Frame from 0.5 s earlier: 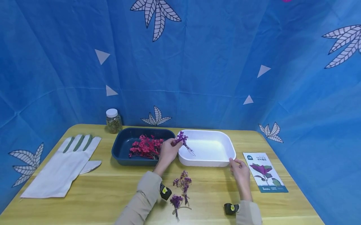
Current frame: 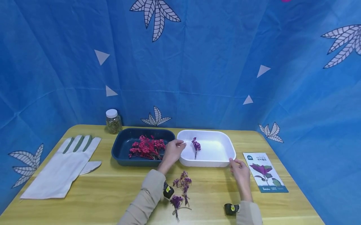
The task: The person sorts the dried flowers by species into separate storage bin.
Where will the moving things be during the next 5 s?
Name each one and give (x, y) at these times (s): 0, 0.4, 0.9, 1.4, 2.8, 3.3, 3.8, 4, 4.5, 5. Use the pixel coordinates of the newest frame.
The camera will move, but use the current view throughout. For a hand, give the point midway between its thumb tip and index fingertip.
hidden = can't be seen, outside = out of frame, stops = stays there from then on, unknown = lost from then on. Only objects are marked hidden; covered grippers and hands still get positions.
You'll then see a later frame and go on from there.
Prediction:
small purple dried flower sprig: (177, 204) (177, 204) (177, 204) (177, 204) (177, 204) (177, 204) (177, 204) (176, 203) (176, 198) (178, 185)
left hand: (186, 142) (185, 142) (181, 146) (180, 158) (179, 184) (180, 193) (179, 196) (179, 196) (178, 192) (180, 178)

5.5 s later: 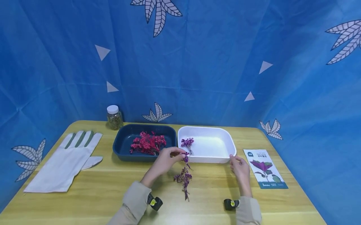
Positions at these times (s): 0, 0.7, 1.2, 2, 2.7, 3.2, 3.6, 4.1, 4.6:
small purple dried flower sprig: (186, 160) (192, 144) (190, 145) stops
left hand: (187, 153) (190, 141) (189, 142) (186, 154) (182, 167) (182, 171) (181, 175) stops

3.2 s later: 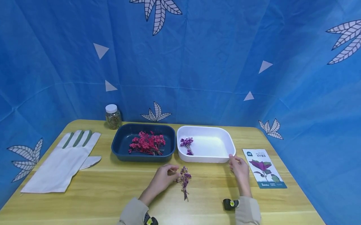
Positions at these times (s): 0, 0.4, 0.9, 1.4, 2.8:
branching mauve dried flower sprig: (184, 179) (184, 179) (185, 180) (186, 180) (193, 147)
left hand: (181, 171) (180, 175) (181, 177) (181, 176) (186, 146)

